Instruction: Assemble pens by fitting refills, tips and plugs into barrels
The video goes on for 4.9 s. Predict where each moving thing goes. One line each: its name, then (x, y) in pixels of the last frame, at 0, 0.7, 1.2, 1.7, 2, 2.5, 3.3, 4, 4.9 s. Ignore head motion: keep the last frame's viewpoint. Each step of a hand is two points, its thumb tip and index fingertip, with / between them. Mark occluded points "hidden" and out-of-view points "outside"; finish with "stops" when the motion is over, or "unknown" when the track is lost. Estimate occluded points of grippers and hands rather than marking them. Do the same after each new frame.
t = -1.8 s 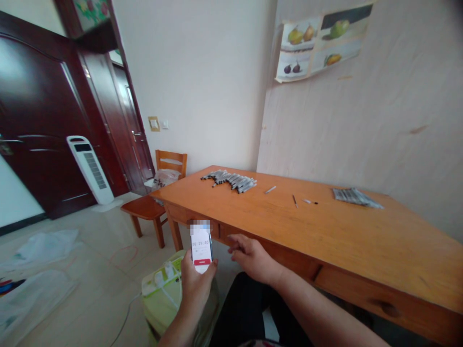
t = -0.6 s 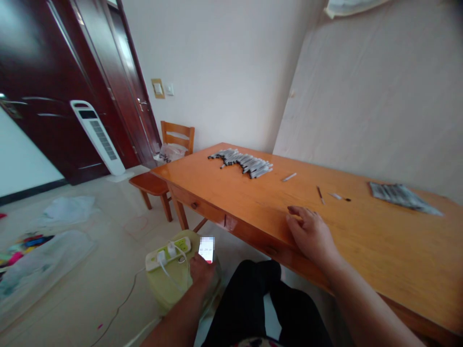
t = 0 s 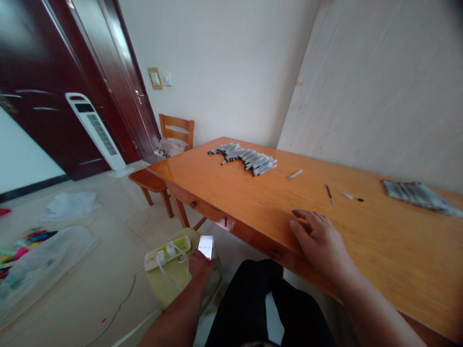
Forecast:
smartphone: (205, 248) (205, 248) (204, 247) (204, 249) (204, 249) (204, 250) (203, 250) (203, 252) (231, 288)
left hand: (211, 259)/(200, 255) (211, 260)/(200, 255) (210, 260)/(199, 255) (208, 263)/(198, 257) (208, 263)/(198, 257) (208, 262)/(199, 257) (209, 261)/(198, 255) (213, 259)/(205, 251) (254, 222)/(246, 215)

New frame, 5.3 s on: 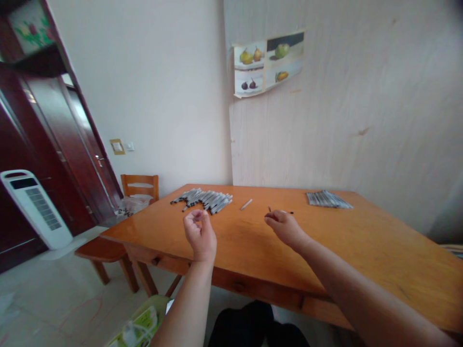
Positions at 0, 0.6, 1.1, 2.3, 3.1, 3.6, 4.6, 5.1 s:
gray pen: hidden hidden hidden hidden hidden (239, 197) (270, 205) (266, 212)
left hand: (204, 213)/(200, 212) (219, 198)/(217, 196) (229, 206)/(229, 203) (220, 211)/(219, 212) (220, 211)/(220, 213) (232, 203)/(231, 203) (257, 210)/(257, 205) (262, 216)/(263, 210)
right hand: (267, 220)/(266, 223) (289, 204)/(292, 215) (290, 206)/(293, 216) (289, 208)/(293, 219) (288, 208)/(291, 219) (296, 202)/(294, 212) (289, 199)/(287, 208) (280, 203)/(279, 214)

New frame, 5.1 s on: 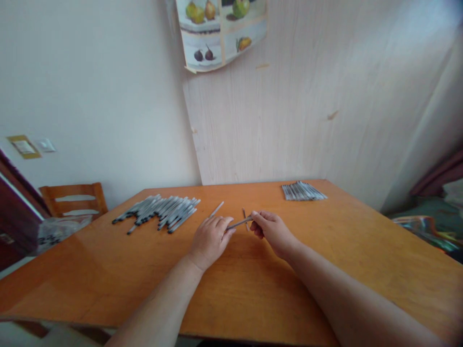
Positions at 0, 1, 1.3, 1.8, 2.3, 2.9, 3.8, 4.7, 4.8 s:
gray pen: (237, 225) (250, 227) (249, 228) (250, 224) (249, 222) (248, 221) (230, 213) (209, 207) (209, 207)
clear pen cap: hidden (257, 208) (256, 211) (256, 212) (256, 210) (256, 211) (280, 202) (269, 211) (268, 211)
left hand: (232, 231)/(233, 222) (255, 217)/(256, 220) (257, 218)/(259, 222) (258, 217)/(260, 224) (258, 216)/(256, 224) (258, 216)/(257, 224) (234, 208)/(237, 210) (213, 205)/(215, 205) (212, 204)/(215, 205)
right hand: (252, 212)/(253, 225) (264, 203)/(257, 212) (258, 207)/(255, 218) (259, 207)/(257, 217) (261, 205)/(257, 213) (261, 205)/(256, 213) (281, 196)/(279, 197) (272, 213)/(273, 216) (271, 214)/(272, 217)

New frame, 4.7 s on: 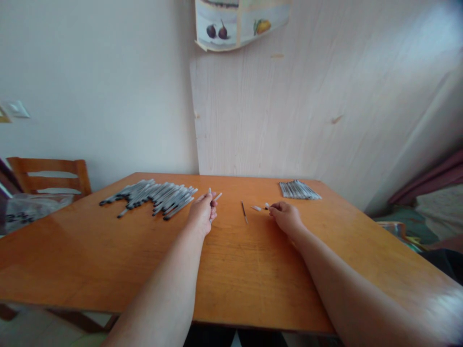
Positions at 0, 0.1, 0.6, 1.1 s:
clear pen cap: (267, 205) (266, 205) (264, 197) (259, 200)
right hand: (270, 208)/(270, 211) (269, 209)/(269, 212) (265, 198)/(267, 201) (263, 199)/(263, 202)

